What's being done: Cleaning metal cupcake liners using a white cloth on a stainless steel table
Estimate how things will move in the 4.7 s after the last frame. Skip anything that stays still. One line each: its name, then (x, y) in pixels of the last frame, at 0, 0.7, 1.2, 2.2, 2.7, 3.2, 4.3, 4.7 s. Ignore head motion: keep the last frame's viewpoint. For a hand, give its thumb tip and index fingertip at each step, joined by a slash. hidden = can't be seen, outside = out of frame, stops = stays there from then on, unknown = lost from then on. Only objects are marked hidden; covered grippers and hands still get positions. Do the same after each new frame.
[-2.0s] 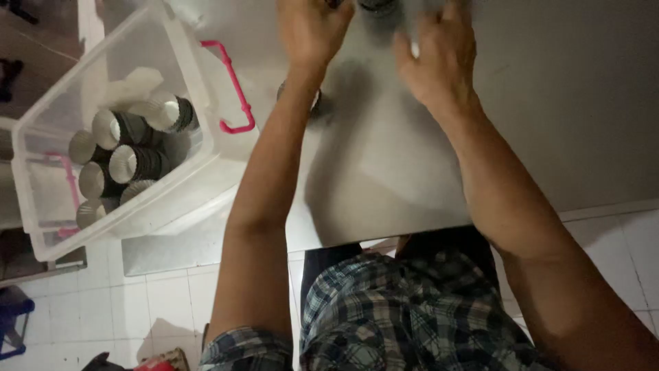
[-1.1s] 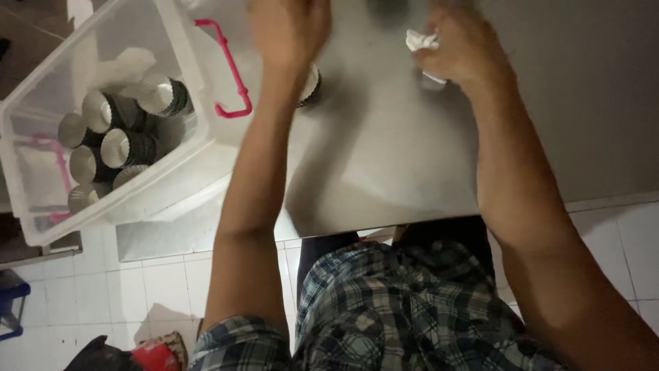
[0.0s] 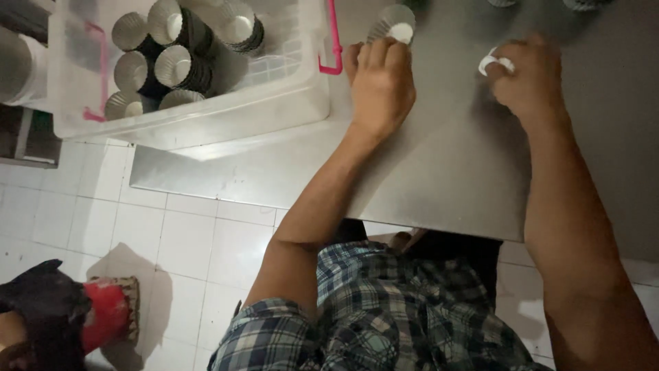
white cloth: (494, 63) (430, 69) (478, 56) (487, 61) (401, 73) (393, 76) (436, 89) (420, 92)
fluted metal cupcake liner: (393, 27) (428, 62) (458, 91) (438, 81) (404, 96) (401, 105) (431, 119) (432, 95)
left hand: (397, 63)/(401, 57) (424, 61)/(430, 77) (446, 79)/(446, 93) (417, 50)/(455, 41) (398, 50)/(404, 75) (400, 55)/(396, 78) (436, 65)/(447, 86) (418, 59)/(433, 64)
right hand: (491, 65)/(494, 58) (427, 83)/(433, 42) (477, 44)/(471, 56) (509, 44)/(535, 25) (407, 102)/(403, 86) (389, 127)/(402, 93) (448, 105)/(448, 68) unknown

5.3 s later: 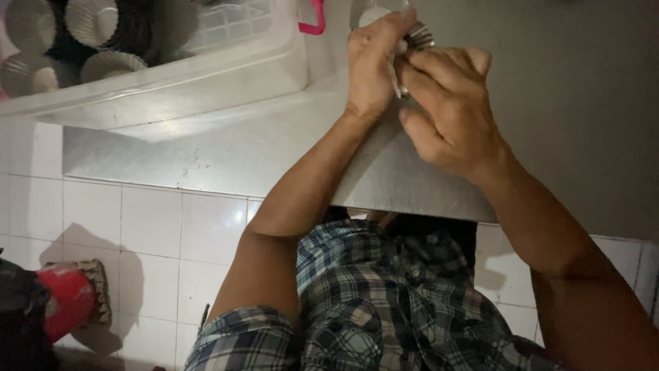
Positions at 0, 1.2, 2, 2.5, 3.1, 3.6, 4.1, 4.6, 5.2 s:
white cloth: (397, 70) (507, 15) (390, 74) (497, 27) (489, 27) (487, 27) (488, 23) (497, 21) (466, 21)
fluted metal cupcake liner: (414, 49) (424, 56) (397, 49) (410, 34) outside hidden hidden hidden hidden
fluted metal cupcake liner: (373, 13) (373, 13) (373, 13) (373, 13) (373, 13) (373, 13) (373, 13) (383, 12) (413, 23)
left hand: (409, 8)/(398, 42) (410, 25)/(432, 27) (398, 2)/(381, 45) (388, 7)/(400, 20) outside outside unknown
right hand: (409, 98)/(397, 74) (521, 16)/(513, 3) (382, 107)/(389, 85) (476, 32)/(510, 57) (474, 22)/(506, 46) (471, 23)/(507, 46) (491, 6)/(506, 34) (509, 4)/(534, 27) (458, 30)/outside

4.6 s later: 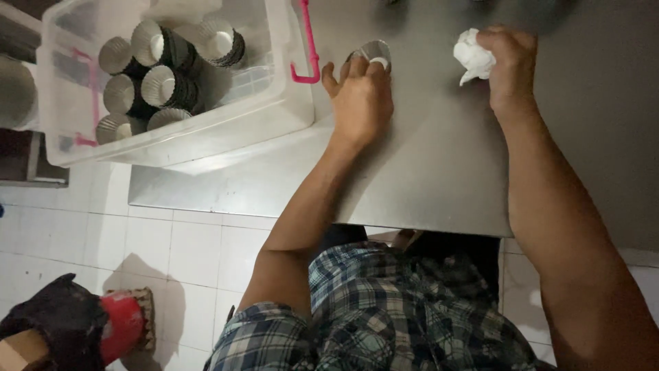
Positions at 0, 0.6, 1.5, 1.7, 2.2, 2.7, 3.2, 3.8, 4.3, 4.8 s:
white cloth: (473, 56) (430, 59) (506, 43) (519, 40) (412, 65) (412, 75) (491, 48) (443, 83) (461, 67) (434, 88)
fluted metal cupcake liner: (372, 59) (395, 65) (439, 77) (434, 73) (412, 70) (407, 77) (408, 84) (430, 103) (435, 109) (429, 114)
left hand: (375, 90)/(380, 74) (430, 64)/(429, 65) (432, 55)/(442, 54) (419, 47)/(459, 35) (407, 39)/(420, 59) (406, 44)/(401, 69) (398, 40)/(435, 74) (435, 60)/(453, 80) (433, 74)/(465, 105) (438, 77)/(461, 111)
right hand: (480, 41)/(506, 57) (424, 67)/(424, 29) (505, 42)/(497, 51) (545, 35)/(509, 24) (413, 88)/(413, 80) (418, 113)/(416, 94) (492, 57)/(497, 48) (441, 86)/(440, 68) (455, 63)/(458, 50) (442, 91)/(439, 83)

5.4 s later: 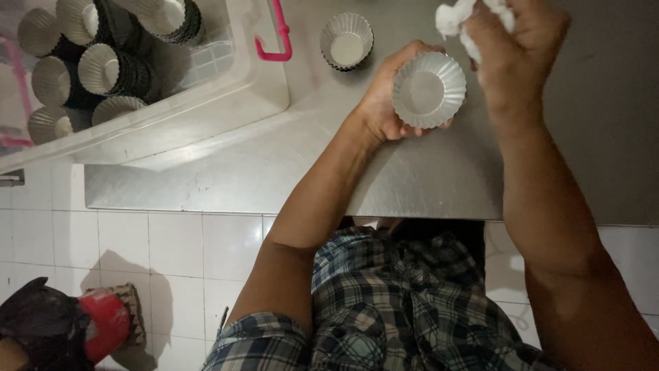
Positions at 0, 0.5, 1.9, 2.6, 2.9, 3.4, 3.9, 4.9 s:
white cloth: (468, 21) (476, 18) (387, 53) (379, 75) (385, 53) (404, 63) (404, 56) hidden
fluted metal cupcake liner: (428, 90) (413, 58) (394, 48) (392, 46) (392, 44) (402, 62) (397, 66) (392, 48)
left hand: (435, 53)/(453, 89) (407, 27)/(419, 22) (381, 17)/(376, 45) (382, 25)/(386, 40) (392, 18)/(377, 45) (396, 24)/(396, 36) (388, 11)/(395, 38) (392, 21)/(374, 47)
right hand: (465, 4)/(470, 27) (480, 16)/(486, 9) (402, 98)/(393, 69) (394, 107)/(384, 86) (405, 91)/(401, 71) (423, 74)/(415, 59) (416, 65)/(406, 46) (369, 104)/(378, 80)

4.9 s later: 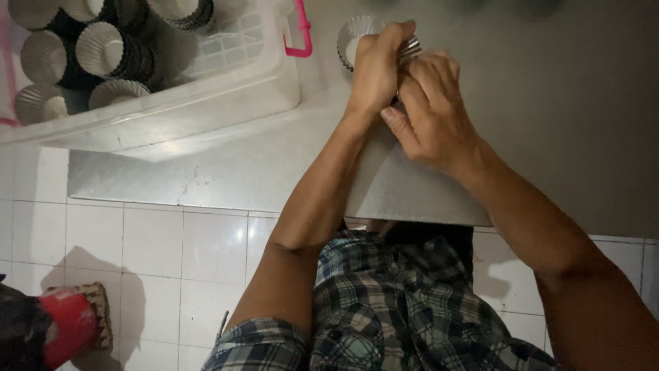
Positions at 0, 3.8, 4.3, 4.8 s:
white cloth: hidden (482, 50) (474, 50) (462, 64)
right hand: (387, 106)/(395, 83) (503, 9)/(480, 35) (485, 22)/(487, 42) (480, 50)/(478, 58)

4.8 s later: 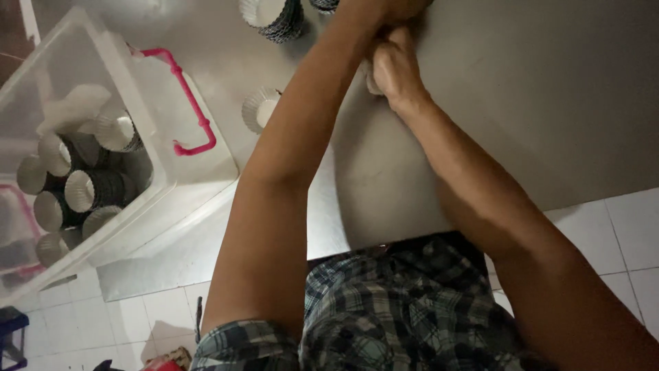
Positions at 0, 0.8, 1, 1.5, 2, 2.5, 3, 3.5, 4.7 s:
white cloth: (373, 76) (346, 77) (348, 73) (338, 72) (341, 73) (350, 72) (343, 59) hidden (328, 86)
fluted metal cupcake liner: (264, 109) (264, 109) (264, 109) (264, 109) (256, 102) (255, 87) (277, 77) (303, 89) (301, 100)
left hand: (430, 10)/outside (288, 105)/(268, 97) (281, 127)/(279, 112) (284, 124)/(281, 110) (280, 112)/(278, 106) (246, 84)/(258, 85) (266, 75)/(277, 86) (308, 75)/(311, 83) (329, 96)/(325, 105)
right hand: (380, 61)/(378, 70) (342, 57)/(357, 53) (359, 44)/(370, 40) (343, 79)/(337, 55) (341, 77)/(335, 55) (349, 50)/(344, 51) (331, 54)/(341, 54) (297, 74)/(301, 63) (313, 67)/(300, 65)

